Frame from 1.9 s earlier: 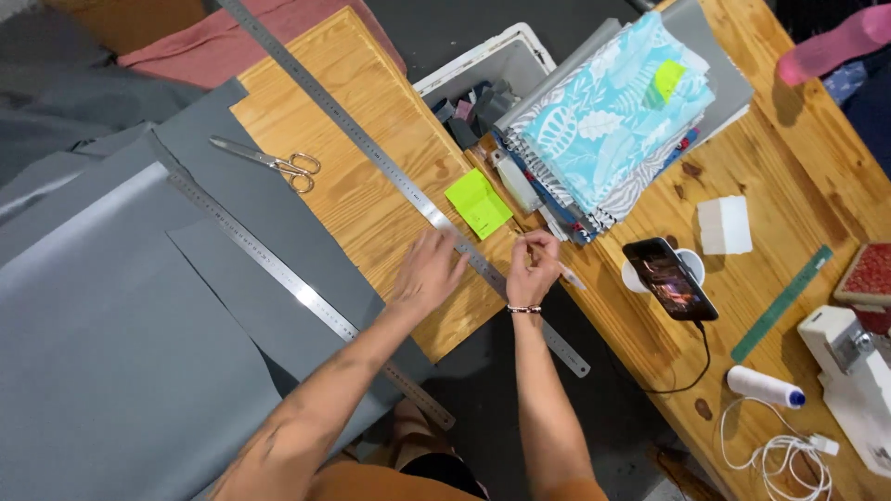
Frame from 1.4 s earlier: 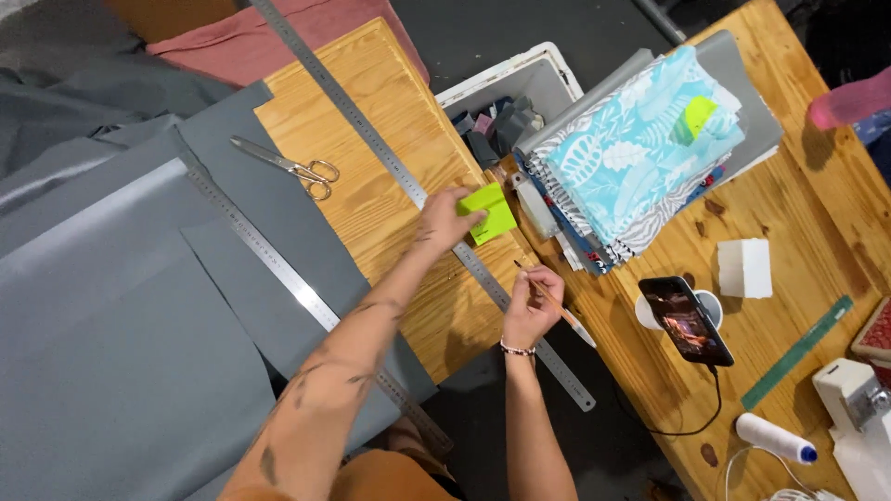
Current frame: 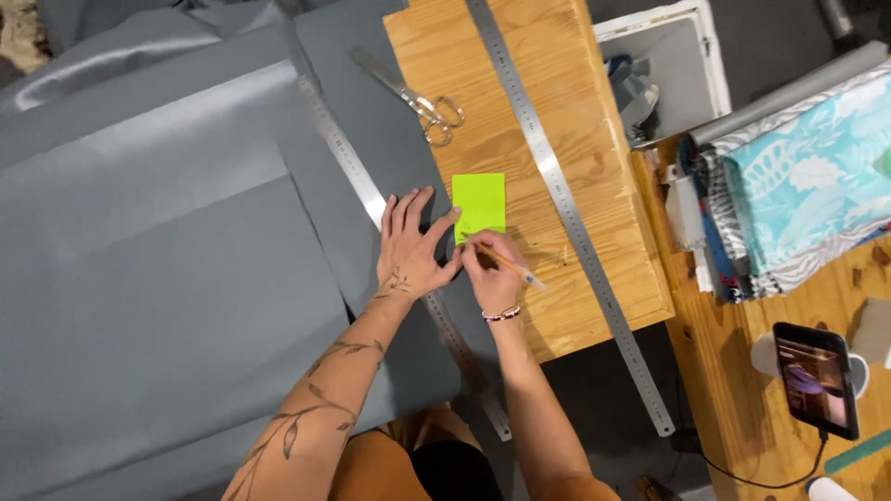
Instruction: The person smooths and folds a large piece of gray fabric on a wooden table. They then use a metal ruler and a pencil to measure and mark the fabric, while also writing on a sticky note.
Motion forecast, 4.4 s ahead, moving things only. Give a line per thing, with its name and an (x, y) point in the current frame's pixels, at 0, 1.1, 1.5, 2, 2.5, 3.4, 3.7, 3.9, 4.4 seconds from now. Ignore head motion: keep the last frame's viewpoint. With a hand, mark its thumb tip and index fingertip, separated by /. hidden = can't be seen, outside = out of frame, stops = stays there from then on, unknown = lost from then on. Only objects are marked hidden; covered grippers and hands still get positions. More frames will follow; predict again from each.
right hand: (469, 240)/(470, 240) (478, 244)/(477, 246) (482, 242)/(482, 244) stops

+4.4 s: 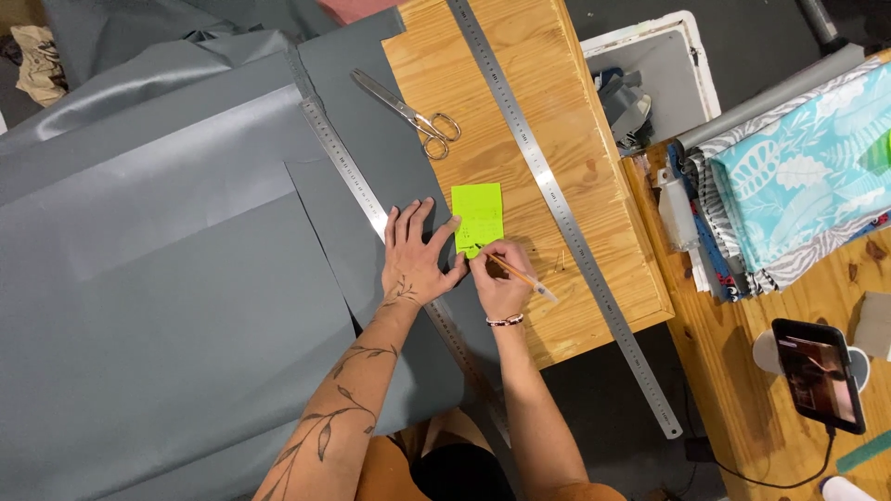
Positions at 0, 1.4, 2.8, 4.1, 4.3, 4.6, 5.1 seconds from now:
orange pencil: (515, 271) (462, 291) (617, 254) stops
shorter metal ruler: (386, 237) (386, 237) (413, 271) (365, 371) (368, 375) (362, 375) (373, 376)
gray fabric piece: (142, 341) (142, 341) (142, 341) (142, 341) (142, 341) (142, 341) (161, 349)
left hand: (460, 254)/(457, 220) (472, 258)/(453, 206) outside/(310, 500) (304, 380)/(289, 322) (325, 389)/(306, 310) (323, 360)/(312, 303) (230, 238)/(213, 220)
right hand: (483, 251)/(484, 253) (479, 258)/(475, 237) (429, 331)/(445, 306) (375, 426)/(382, 436) (371, 428)/(377, 444) (366, 434)/(375, 452) (377, 429)/(382, 449)

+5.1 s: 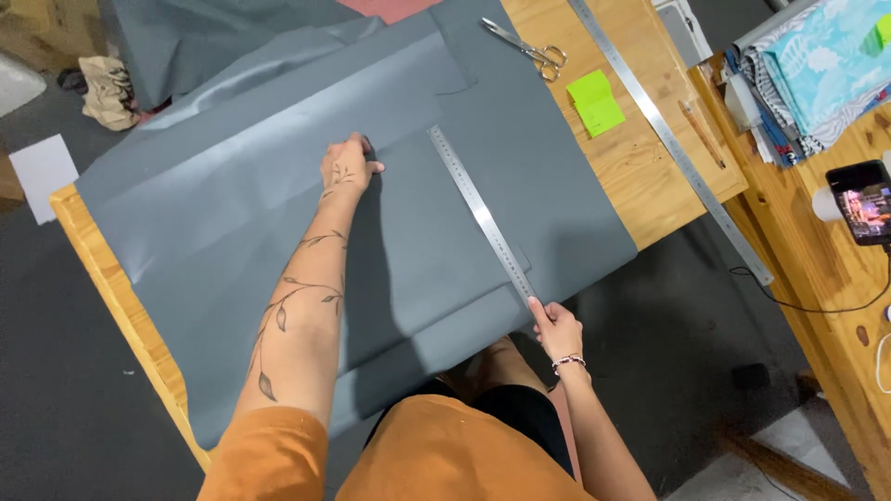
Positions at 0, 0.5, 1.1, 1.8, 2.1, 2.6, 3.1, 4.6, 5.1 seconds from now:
shorter metal ruler: (512, 269) (500, 250) (498, 245) (498, 244) (495, 238) (491, 233) (491, 232) (479, 207) (479, 207)
gray fabric piece: (327, 271) (318, 254) (312, 246) (314, 249) (313, 246) (312, 241) (312, 237) (298, 259) (288, 271)
left hand: (380, 168)/(367, 153) (362, 144)/(356, 139) (362, 146)/(355, 141) (362, 141)/(357, 138) (359, 135)/(353, 132) (353, 131)/(348, 128) (354, 129)/(349, 125) (201, 229)/(139, 228) (215, 230)/(132, 226)
right hand: (530, 303)/(533, 324) (520, 285)/(522, 305) (517, 278)/(520, 298) (515, 276)/(518, 295) (513, 269)/(516, 289) (510, 263)/(513, 287) (510, 260)/(518, 279) (363, 225)/(378, 170) (363, 225)/(378, 170)

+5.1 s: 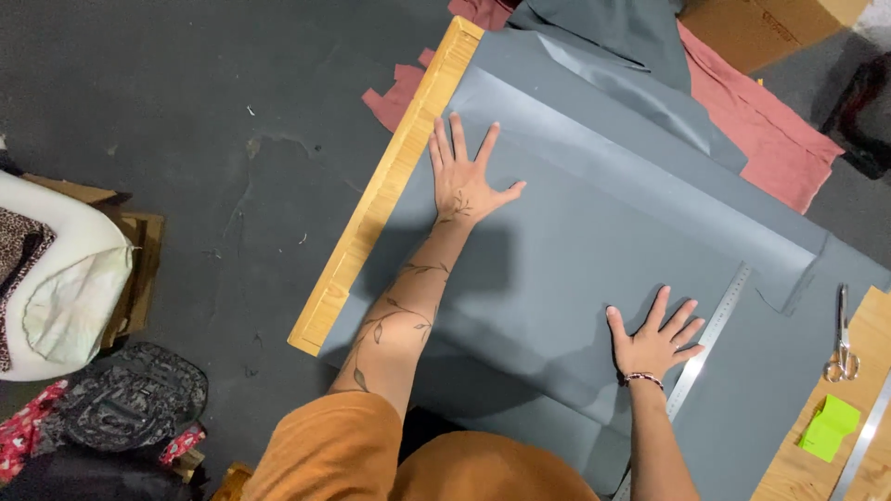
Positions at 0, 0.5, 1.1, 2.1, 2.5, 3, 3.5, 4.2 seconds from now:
gray fabric piece: (536, 278) (552, 278) (554, 265) (571, 272) (572, 274) (582, 267) (578, 262) (564, 274)
left hand: (522, 183)/(496, 121) (525, 186)/(499, 124) (539, 182)/(516, 120) (549, 188)/(534, 141) (550, 191)/(551, 139) (625, 276)/(646, 237) (562, 280)/(566, 231) (559, 287)/(572, 238)
right hand: (610, 309)/(666, 290) (612, 312)/(669, 289) (620, 302)/(679, 286) (633, 307)/(691, 291) (632, 307)/(689, 291) (625, 305)/(680, 286) (621, 304)/(679, 286) (661, 353)/(697, 350)

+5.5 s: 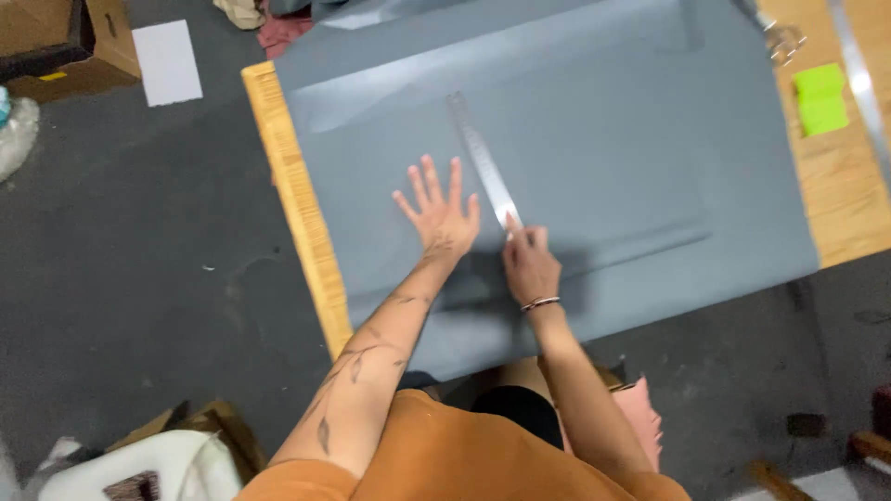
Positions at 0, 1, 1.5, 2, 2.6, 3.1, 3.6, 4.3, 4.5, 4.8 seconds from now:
shorter metal ruler: (514, 230) (513, 229) (433, 266) (420, 270) (418, 271) (416, 273) (420, 272) (415, 267) (424, 281) (424, 281)
left hand: (470, 200)/(453, 162) (400, 200)/(354, 141) (359, 177)/(341, 139) (372, 177)/(343, 138) (382, 180)/(357, 142) (380, 180)/(360, 144) (379, 180)/(360, 144) (345, 179)/(321, 114) (313, 191)/(283, 112) (305, 187)/(280, 122)
right hand: (508, 245)/(507, 216) (503, 248)/(499, 219) (411, 277)/(415, 253) (391, 275)/(394, 250) (398, 301)/(401, 275) (442, 326)/(418, 308) (434, 324)/(417, 308) (402, 269)/(411, 254) (396, 211)/(404, 186) (390, 171)/(395, 139)

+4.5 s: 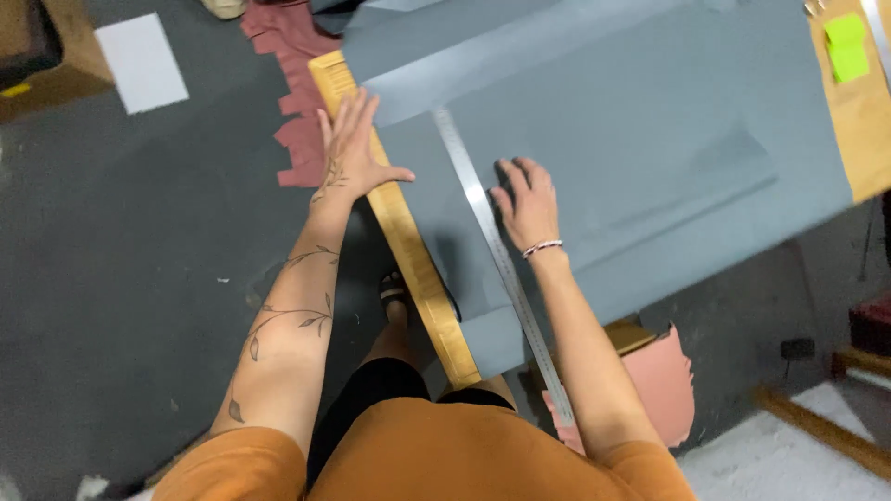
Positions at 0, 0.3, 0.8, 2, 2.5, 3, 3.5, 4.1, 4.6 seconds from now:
shorter metal ruler: (504, 264) (504, 264) (504, 264) (505, 250) (504, 256) (505, 264) (498, 254) (490, 246) (493, 248)
left hand: (418, 177)/(378, 97) (409, 174)/(372, 108) (406, 170)/(371, 108) (471, 177)/(450, 128) (475, 178)/(453, 128) (479, 183)/(455, 129) stops
right hand: (496, 189)/(502, 163) (481, 149)/(486, 116) (478, 141)/(481, 107) (478, 138)/(480, 104) (479, 138)/(480, 104) (480, 149)/(484, 113) (517, 289)/(535, 236) (518, 291)/(531, 239) (513, 300)/(529, 239)

